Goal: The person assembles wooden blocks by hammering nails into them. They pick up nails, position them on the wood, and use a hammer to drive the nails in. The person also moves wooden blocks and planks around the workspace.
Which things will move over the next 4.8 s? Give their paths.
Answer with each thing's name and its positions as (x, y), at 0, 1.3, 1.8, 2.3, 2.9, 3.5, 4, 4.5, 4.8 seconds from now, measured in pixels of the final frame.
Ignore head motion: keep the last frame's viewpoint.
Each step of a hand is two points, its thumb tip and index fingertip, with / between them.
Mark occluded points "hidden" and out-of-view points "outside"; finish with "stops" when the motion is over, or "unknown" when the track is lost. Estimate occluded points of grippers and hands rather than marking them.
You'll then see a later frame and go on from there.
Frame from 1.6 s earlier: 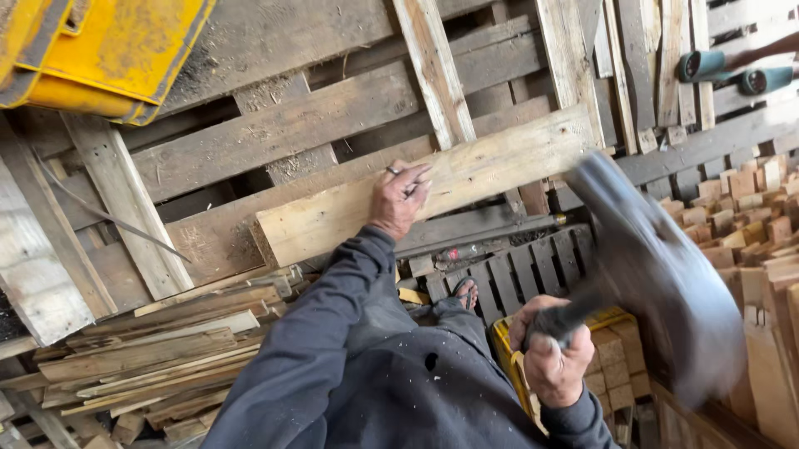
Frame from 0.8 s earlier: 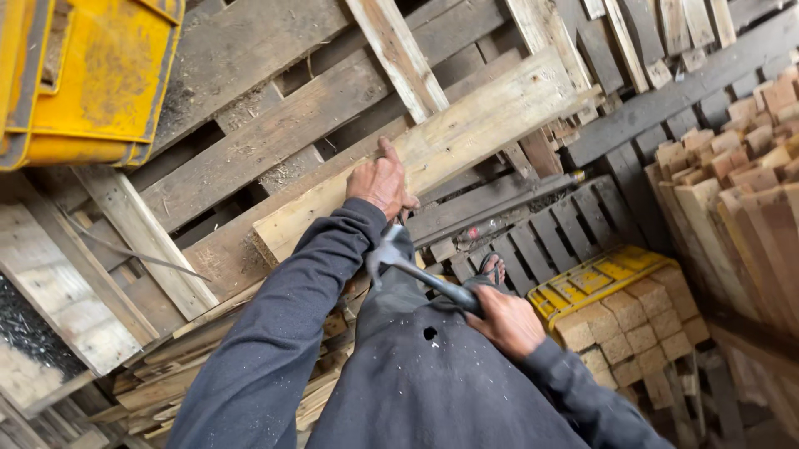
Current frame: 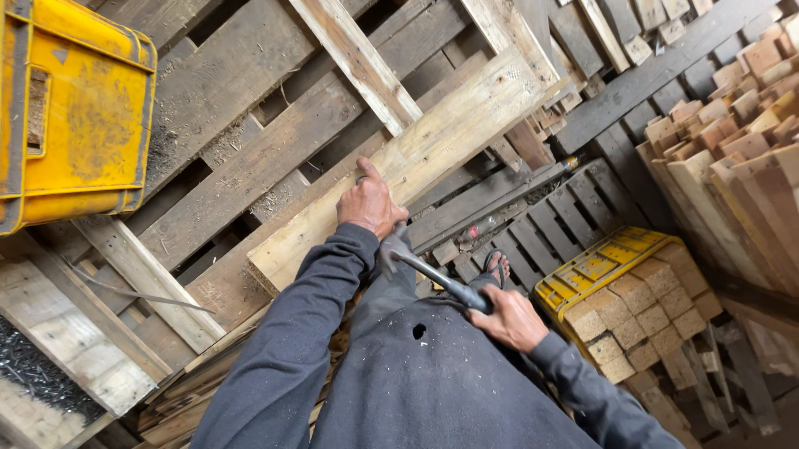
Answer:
claw hammer: (433, 274) (502, 118) (462, 186) (444, 188) (436, 193) (443, 187) (450, 182) (445, 147) (407, 182)
pale wooden plank: (402, 168) (377, 172) (376, 170) (392, 159) (392, 159) (392, 159) (391, 157) (380, 157) (371, 159)
bunch of nails: hidden hidden hidden (341, 174) (347, 179) (353, 185) (361, 158) (351, 158) (307, 147)
left hand: (401, 209)/(355, 156) (317, 159)/(324, 169) (310, 154)/(325, 163) (326, 156)/(330, 144) (342, 159)/(349, 160) (349, 152)/(355, 157) (379, 147)/(372, 139) (359, 142)/(358, 135) (306, 136)/(309, 141)
right hand: (475, 314)/(481, 302) (513, 214)/(511, 232) (478, 249)/(492, 262) (453, 248)/(458, 265) (432, 241)/(439, 254) (450, 241)/(457, 245) (460, 240)/(468, 249) (443, 233)/(448, 232) (418, 232)/(434, 232)

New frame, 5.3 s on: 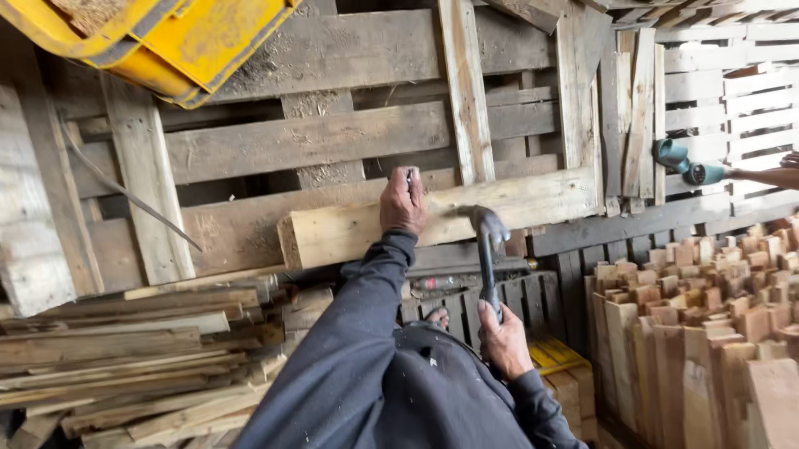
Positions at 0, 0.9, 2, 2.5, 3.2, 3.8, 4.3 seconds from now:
claw hammer: (486, 256) (485, 236) (396, 154) stops
pale wooden plank: (447, 210) (448, 212) (407, 190) (396, 209) (391, 209) (396, 199) (400, 193)
bunch of nails: (409, 178) (360, 191) hidden hidden hidden hidden hidden
wooden spacer block: (287, 242) (287, 242) (302, 216) (299, 220) (302, 220) (305, 215) (309, 214)
left hand: (415, 171)/(412, 173) (369, 182)/(373, 188) (309, 243)/(281, 186) (322, 245)/(298, 189) (312, 246)/(297, 185) stops
right hand: (495, 295)/(494, 309) (490, 288)/(487, 299) (319, 255)/(293, 182) (317, 249)/(281, 192) (318, 246)/(283, 189) stops

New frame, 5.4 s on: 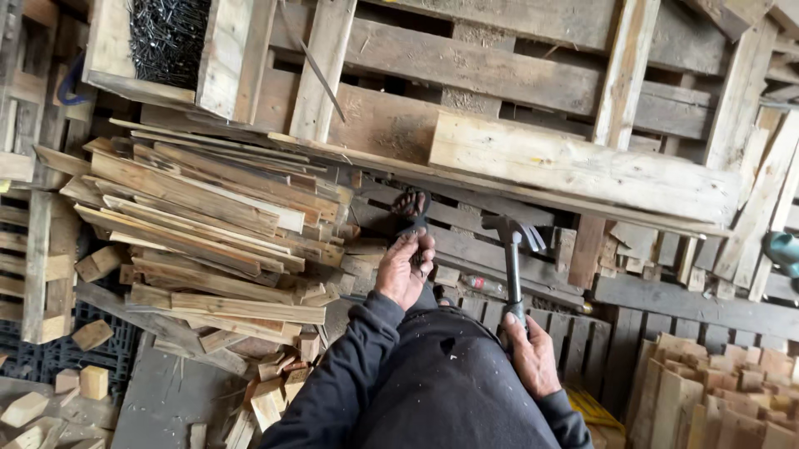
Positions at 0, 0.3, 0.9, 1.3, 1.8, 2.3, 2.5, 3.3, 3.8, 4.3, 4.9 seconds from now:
claw hammer: (513, 268) (525, 244) (505, 209) (503, 214) (505, 210) (528, 208) (511, 205) (757, 225) (778, 192) (531, 204) (511, 202)
pale wooden plank: (583, 170) (583, 170) (583, 170) (583, 170) (583, 170) (583, 170) (583, 170) (582, 151) (579, 141) (587, 139) (587, 139)
bunch of nails: (418, 259) (449, 253) (457, 146) (452, 145) (475, 143) (468, 128) (465, 121) (452, 94) (445, 89) (432, 103) (435, 134)
left hand: (412, 234)/(422, 234) (447, 228)/(451, 231) (466, 130)/(465, 132) (458, 119)/(462, 134) (487, 152)/(488, 147) (486, 154)/(489, 145) (485, 154)/(489, 148) (464, 82)/(455, 84) (451, 80)/(452, 77) (425, 84)/(437, 86) (441, 118)/(443, 117)
right hand: (513, 310)/(507, 324) (513, 296)/(515, 304) (493, 246)/(495, 254) (490, 249)/(489, 256) (492, 247)/(490, 255) (506, 245)/(507, 256) (506, 244)/(507, 258) (697, 217)/(665, 219) (767, 228)/(743, 217) (512, 244)/(517, 247) (497, 229)/(495, 242)

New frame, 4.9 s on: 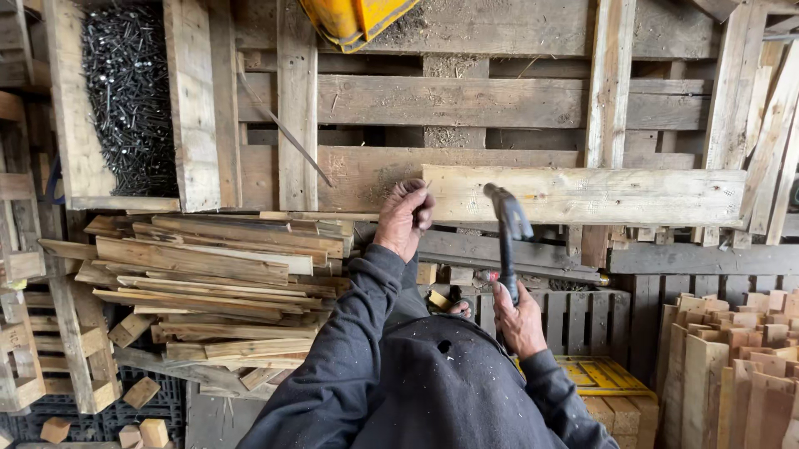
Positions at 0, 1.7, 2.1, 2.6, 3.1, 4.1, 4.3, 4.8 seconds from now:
claw hammer: (507, 249) (675, 220) (559, 156) (497, 205) (493, 3) (334, 65) (361, 84) (361, 84)
left hand: (421, 189)/(423, 187) (402, 152)/(400, 159) (399, 149)/(396, 155) (391, 144)/(390, 149) (389, 137)/(397, 150) (400, 146)/(396, 124) (480, 184)/(491, 153) (544, 204)/(515, 185)
right hand: (497, 286)/(497, 295) (680, 233)/(661, 224) (576, 240)/(569, 238) (498, 262)/(507, 265) (480, 47)/(481, 65) (379, 64)/(375, 37) (461, 98)/(466, 80) (537, 270)/(532, 263)

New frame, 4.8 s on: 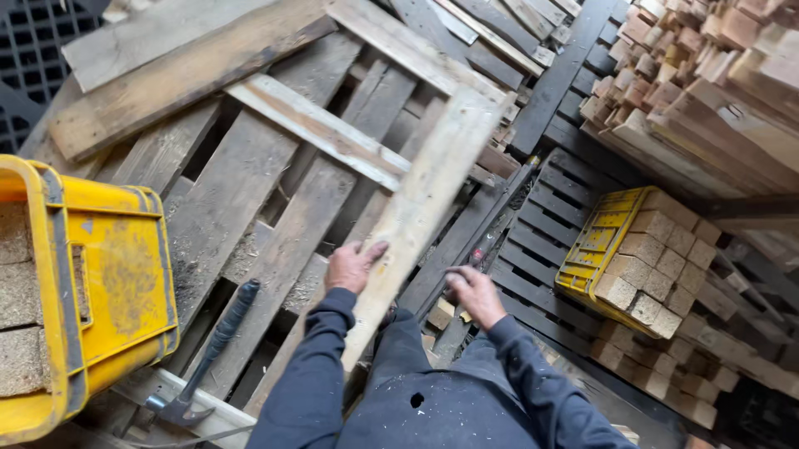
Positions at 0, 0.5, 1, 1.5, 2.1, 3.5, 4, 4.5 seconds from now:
pale wooden plank: (412, 218) (524, 281) (598, 404) outside outside hidden hidden hidden
left hand: (391, 243)/(367, 245) (441, 335)/(428, 334) (570, 381)/(556, 355) (516, 402)/(521, 391) (566, 448)/(565, 434) (102, 268)/(82, 270) (76, 253)/(84, 267) outside
right hand: (446, 275)/(441, 271) (519, 382)/(505, 384) (569, 390)/(553, 370) outside outside (394, 223)/(388, 223) (215, 214)/(203, 211) outside

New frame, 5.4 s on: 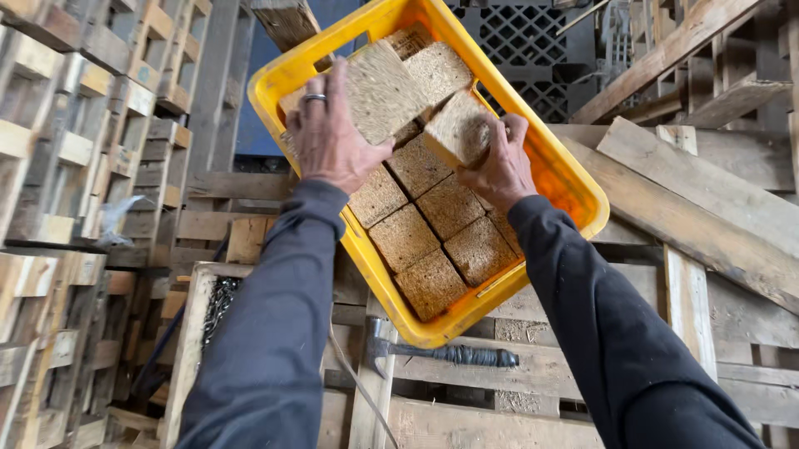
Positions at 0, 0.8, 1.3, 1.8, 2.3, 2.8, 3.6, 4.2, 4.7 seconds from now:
chipboard block: (459, 130) (596, 313) outside outside stops
chipboard block: (381, 90) (480, 443) outside outside outside outside outside outside outside
chipboard block: (303, 110) outside outside outside outside (485, 443) outside outside outside
left hand: (392, 144)/(334, 59) outside/(434, 419) outside/(552, 419) outside/(571, 430) outside/(501, 423) (472, 433)/(482, 437) outside/(489, 436) outside outside
right hand: (455, 169)/(480, 105) (665, 381)/(641, 278) outside outside/(630, 448) outside/(604, 424) outside outside/(592, 441) outside outside

